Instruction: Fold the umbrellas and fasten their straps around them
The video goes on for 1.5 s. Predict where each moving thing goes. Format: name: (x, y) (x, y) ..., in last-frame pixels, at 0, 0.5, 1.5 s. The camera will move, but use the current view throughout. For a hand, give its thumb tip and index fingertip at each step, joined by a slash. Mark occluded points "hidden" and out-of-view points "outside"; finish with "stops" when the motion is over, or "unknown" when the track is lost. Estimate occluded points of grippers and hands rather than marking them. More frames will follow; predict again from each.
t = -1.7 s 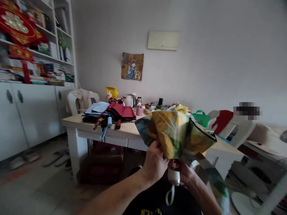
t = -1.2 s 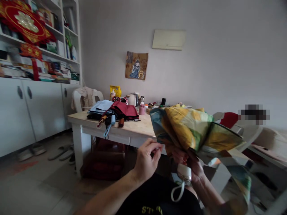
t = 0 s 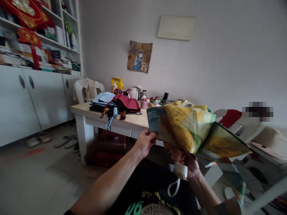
yellow and green patterned umbrella: (191, 134) (181, 134) (192, 132)
left hand: (158, 132)/(154, 132) (147, 130)/(139, 134) (148, 135)/(147, 137)
right hand: (185, 149)/(186, 156) (175, 147)/(178, 155) (187, 144)/(188, 153)

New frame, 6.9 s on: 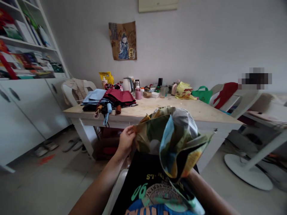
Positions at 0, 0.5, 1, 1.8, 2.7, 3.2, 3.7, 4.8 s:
yellow and green patterned umbrella: (170, 145) (171, 136) (168, 136) (167, 133) (169, 134) (160, 133) (153, 132) (155, 135)
left hand: (139, 132)/(135, 128) (155, 155)/(156, 137) (139, 136)/(139, 134) (143, 138)/(141, 136) (146, 141)/(143, 132) (150, 144)/(147, 138) (156, 152)/(150, 145) (147, 143)/(145, 141)

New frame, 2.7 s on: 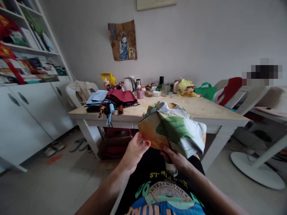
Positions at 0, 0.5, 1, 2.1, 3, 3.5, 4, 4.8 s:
yellow and green patterned umbrella: (171, 133) (162, 132) (156, 131) (157, 134) (150, 130) (149, 126) (149, 127) (155, 131)
left hand: (148, 140)/(145, 131) (152, 143)/(150, 137) (159, 151)/(153, 144) (150, 142)/(147, 140) (148, 134)/(148, 137) (147, 130)/(143, 132) (147, 135)/(141, 134) (149, 131)/(153, 139)
right hand: (161, 145)/(164, 156) (154, 147)/(156, 156) (146, 155)/(144, 150) (180, 119)/(176, 117) (170, 130)/(167, 130) (173, 139)/(167, 135) (167, 140)/(166, 134) (168, 129)/(168, 127)

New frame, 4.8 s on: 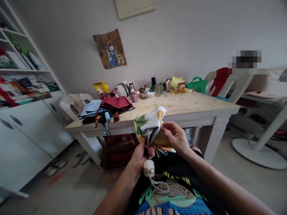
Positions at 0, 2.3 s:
yellow and green patterned umbrella: (150, 133) (142, 130)
left hand: (145, 134)/(150, 141) (141, 135)/(137, 137)
right hand: (162, 129)/(162, 127) (161, 135)/(164, 135)

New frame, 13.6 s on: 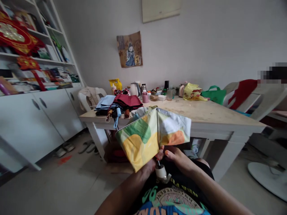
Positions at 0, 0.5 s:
yellow and green patterned umbrella: (155, 136) (168, 138)
right hand: (164, 152)/(162, 155) (160, 154)/(156, 153)

